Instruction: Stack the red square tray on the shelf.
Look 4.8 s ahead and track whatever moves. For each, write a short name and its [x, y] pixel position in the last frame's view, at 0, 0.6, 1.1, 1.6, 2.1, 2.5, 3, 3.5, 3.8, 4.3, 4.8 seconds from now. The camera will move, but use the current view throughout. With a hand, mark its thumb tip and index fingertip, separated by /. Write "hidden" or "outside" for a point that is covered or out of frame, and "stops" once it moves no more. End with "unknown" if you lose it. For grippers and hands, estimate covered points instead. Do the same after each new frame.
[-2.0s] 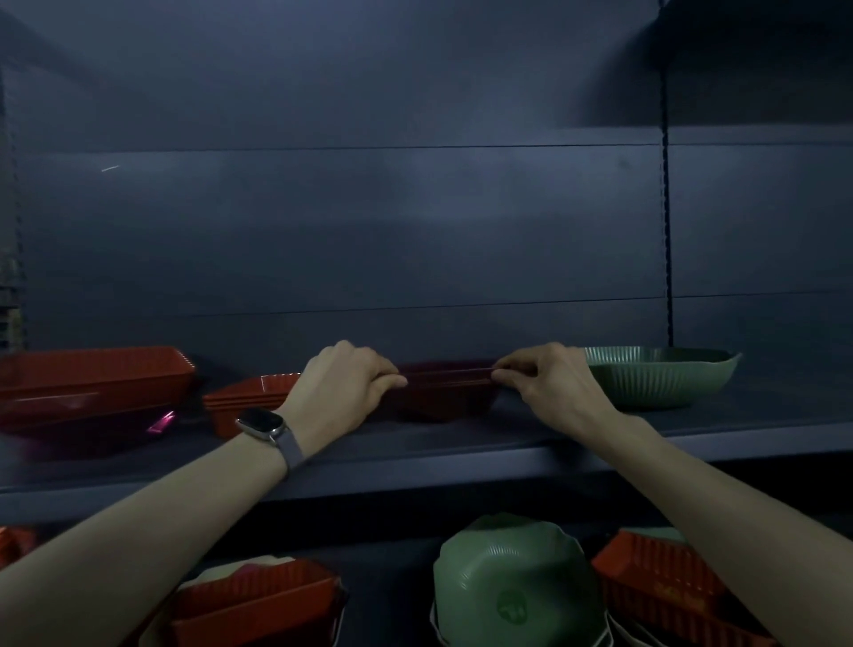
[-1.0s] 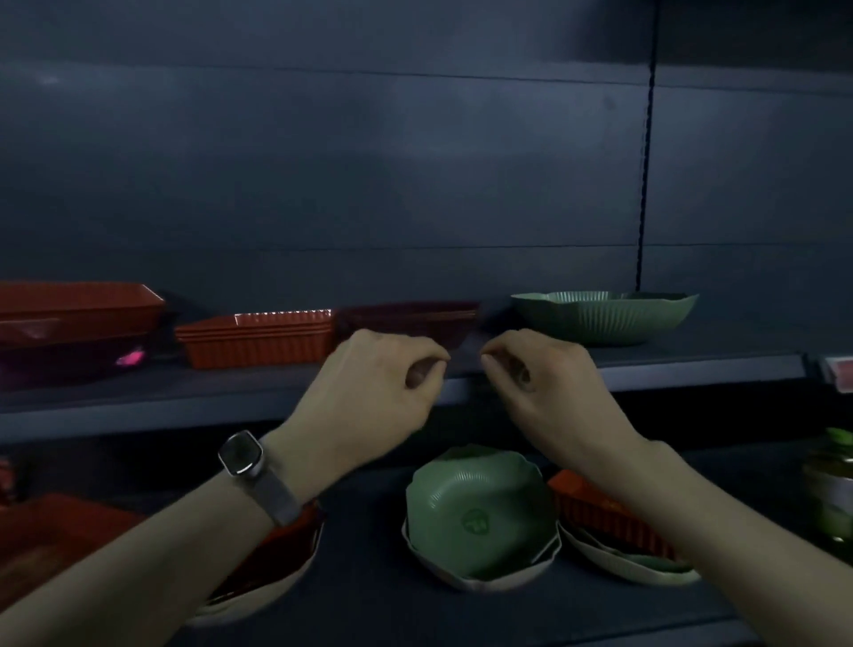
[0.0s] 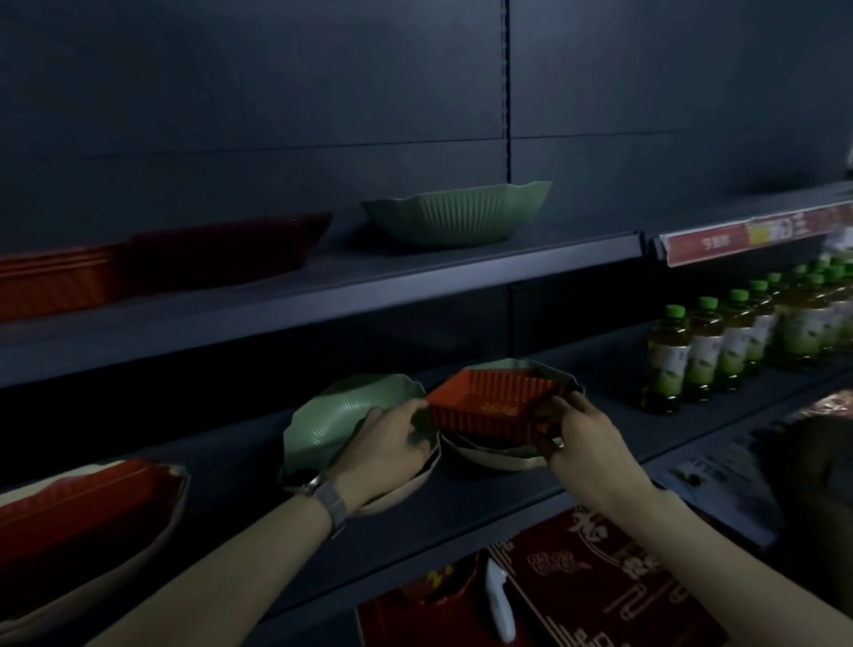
red ribbed square tray: [493, 404] [498, 404] [495, 405] [501, 417] [488, 445] [441, 432] outside outside outside outside outside
left hand: [424, 436]/[437, 405] [448, 419]/[446, 405] [450, 416]/[446, 414] [451, 430]/[446, 433] [420, 441]/[405, 441] [317, 425]/[293, 435] unknown
right hand: [546, 442]/[534, 415] [534, 437]/[532, 415] [553, 439]/[548, 435] [567, 433]/[569, 433] [572, 436]/[574, 428] [565, 407]/[573, 406] [280, 129]/[310, 132] outside outside [3, 179]/[21, 179] [27, 210]/[68, 204]

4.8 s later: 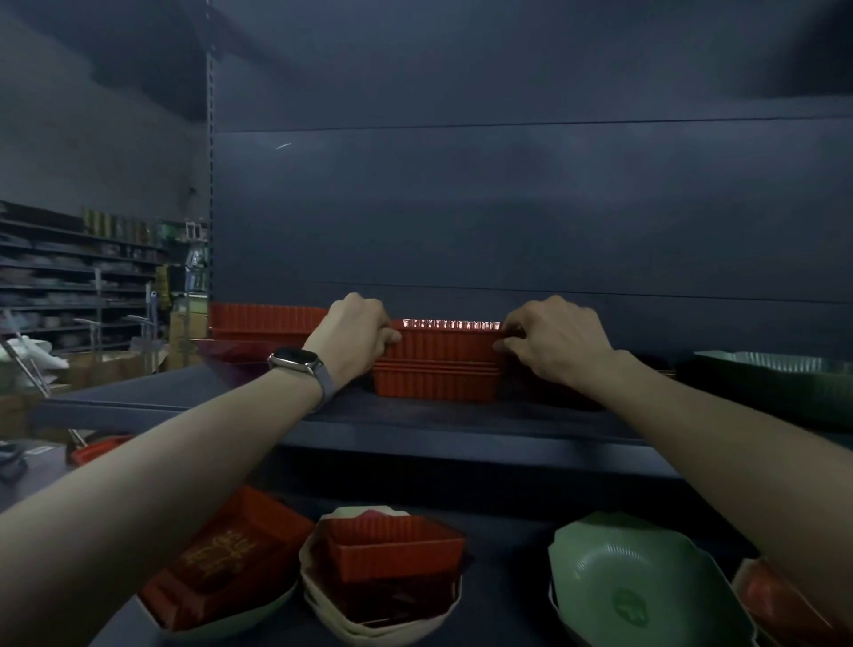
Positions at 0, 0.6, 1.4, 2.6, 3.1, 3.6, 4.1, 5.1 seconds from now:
red ribbed square tray: [445, 341] [437, 360] stops
red ribbed square tray: [393, 546] [393, 546] [393, 546] [399, 546] [393, 537] [378, 539] [320, 615] [306, 469]
left hand: [397, 329]/[367, 348] [376, 347]/[367, 359] [401, 359]/[414, 350] [354, 528]/[339, 548] [351, 539]/[347, 541] [318, 549]/[321, 546] [205, 622]/[225, 624] [125, 453]/[182, 453]
right hand: [492, 336]/[504, 332] [484, 346]/[490, 347] [467, 353]/[463, 354] [457, 515]/[461, 523] [459, 529]/[458, 545] [443, 523]/[453, 522] [423, 591]/[405, 602] [456, 438]/[420, 454]

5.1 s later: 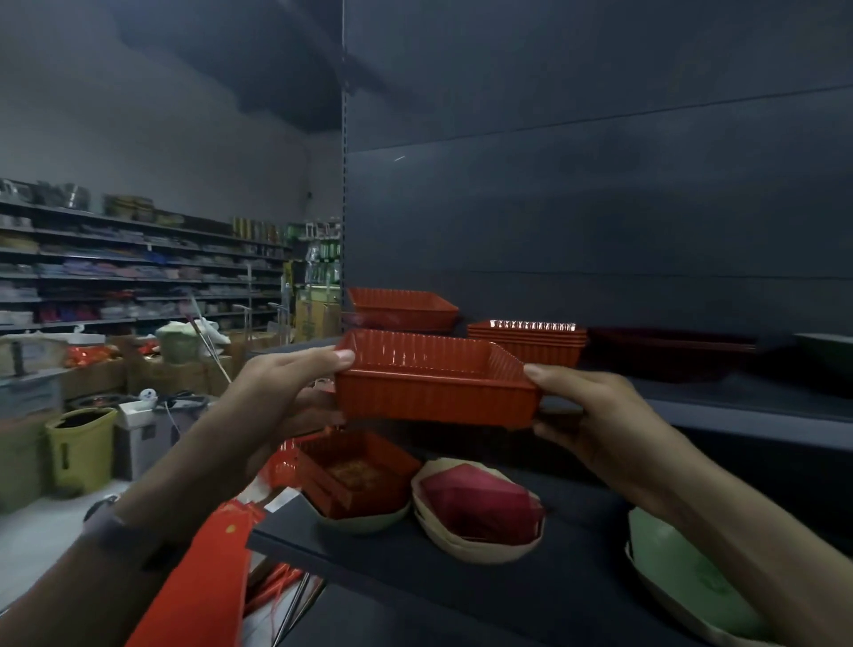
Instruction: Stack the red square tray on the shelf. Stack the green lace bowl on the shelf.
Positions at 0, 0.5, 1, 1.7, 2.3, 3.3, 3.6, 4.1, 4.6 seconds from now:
red ribbed square tray: [436, 380] [512, 292] [530, 305] [529, 317] [527, 333] [512, 335] stops
green lace bowl: [693, 576] [693, 576] [693, 576] [693, 576] [693, 576] [693, 576] [693, 576] [693, 576] [729, 564]
left hand: [348, 359]/[368, 366] [453, 286]/[458, 287] [484, 281]/[476, 292] [485, 292]/[490, 298] [481, 320]/[480, 325] [603, 326]/[614, 320] [667, 377]/[684, 364] [643, 535]/[663, 528] [636, 550]/[632, 537]
right hand: [530, 368]/[506, 380] [585, 274]/[569, 286] [583, 276]/[577, 295] [567, 307]/[570, 308] [579, 326]/[585, 341] [665, 340]/[664, 338] [701, 375]/[691, 366] [755, 550]/[744, 538] [840, 629]/[841, 631]

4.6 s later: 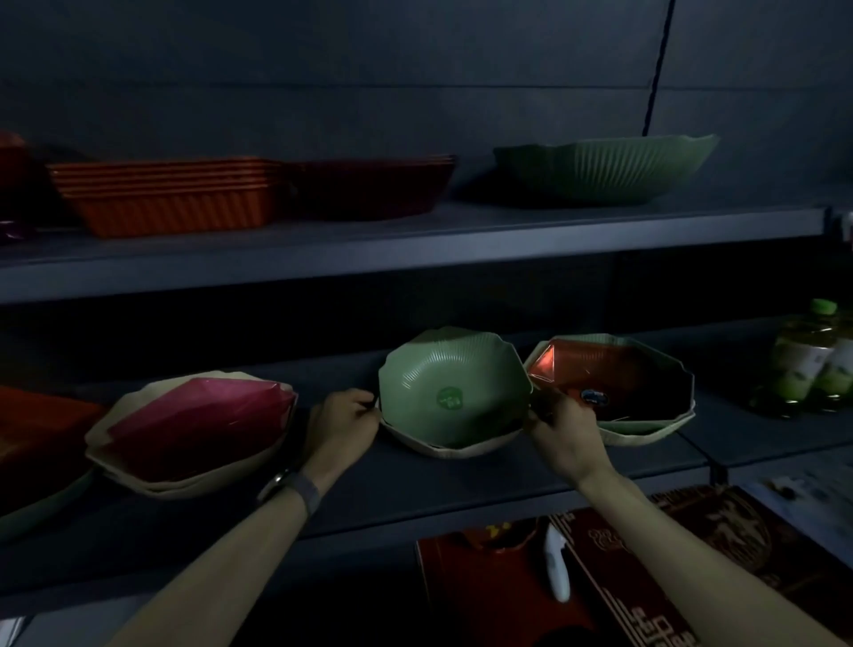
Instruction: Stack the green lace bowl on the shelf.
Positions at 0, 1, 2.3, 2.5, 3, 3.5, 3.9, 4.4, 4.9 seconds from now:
green lace bowl: [453, 390] [453, 389] [457, 389] [477, 407] [573, 459] [668, 464] [758, 306] outside outside
left hand: [376, 410]/[374, 396] [383, 410]/[376, 397] [364, 386]/[369, 375] [373, 390]/[383, 373] [499, 540]/[485, 401] outside/[492, 355] [731, 612]/[557, 150] outside [652, 10]/outside
right hand: [524, 410]/[525, 411] [516, 405]/[532, 397] [555, 394]/[554, 404] [585, 418]/[583, 443] [715, 465]/[705, 495] outside outside outside outside

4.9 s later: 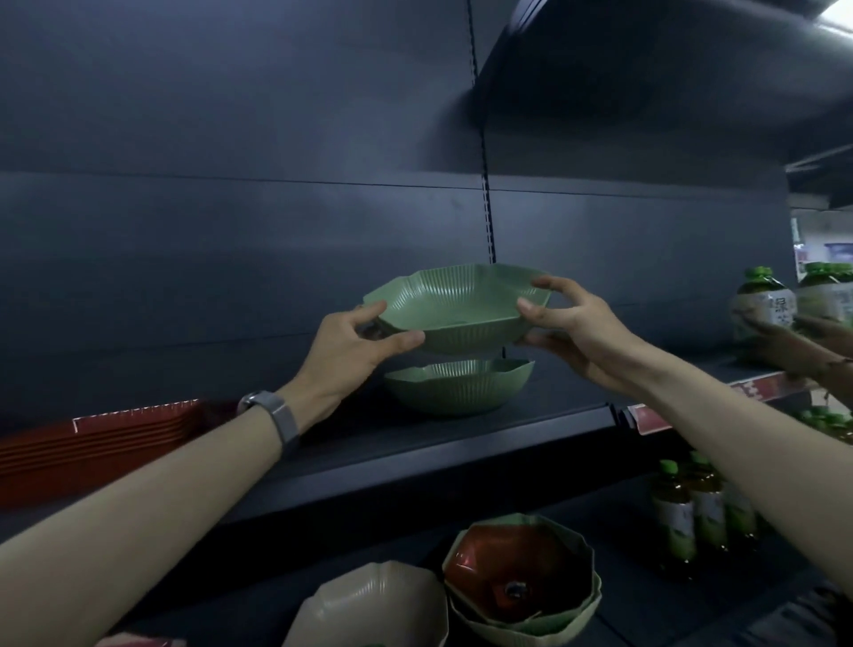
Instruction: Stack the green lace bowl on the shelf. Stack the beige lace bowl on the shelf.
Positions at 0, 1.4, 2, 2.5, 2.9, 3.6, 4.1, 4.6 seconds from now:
green lace bowl: [456, 307] [460, 379] stops
beige lace bowl: [369, 611] [369, 611] [369, 611] [369, 611] [369, 611] [359, 640] [362, 642] outside
left hand: [426, 339]/[392, 304] [433, 368]/[429, 369] [424, 376]/[427, 372] [440, 402]/[458, 389] [380, 564]/[400, 547] outside outside outside
right hand: [517, 307]/[526, 287] [492, 361]/[505, 375] [499, 374]/[500, 368] [467, 403]/[462, 408] [427, 541]/[419, 545] outside/[411, 628] outside outside

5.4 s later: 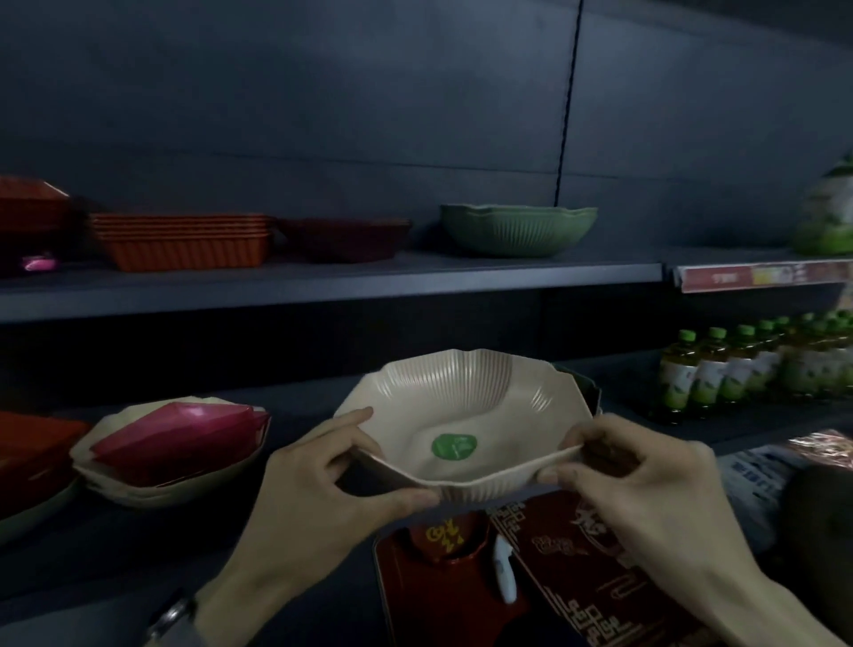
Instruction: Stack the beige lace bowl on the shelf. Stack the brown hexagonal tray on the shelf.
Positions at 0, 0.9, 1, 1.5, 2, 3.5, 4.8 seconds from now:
beige lace bowl: [464, 424] [585, 211] [579, 179] [548, 130] [520, 183] [521, 207] [521, 207]
left hand: [426, 512]/[390, 472] [526, 278]/[483, 222] [517, 243]/[480, 182] [493, 153]/[483, 128] [479, 181]/[474, 177] [527, 259]/[544, 250] [515, 426]/[528, 415]
right hand: [543, 477]/[564, 465] [708, 273]/[724, 255] [691, 232]/[711, 222] [600, 140]/[617, 144] [559, 160]/[573, 166] [575, 241]/[567, 247] [563, 421]/[554, 413]

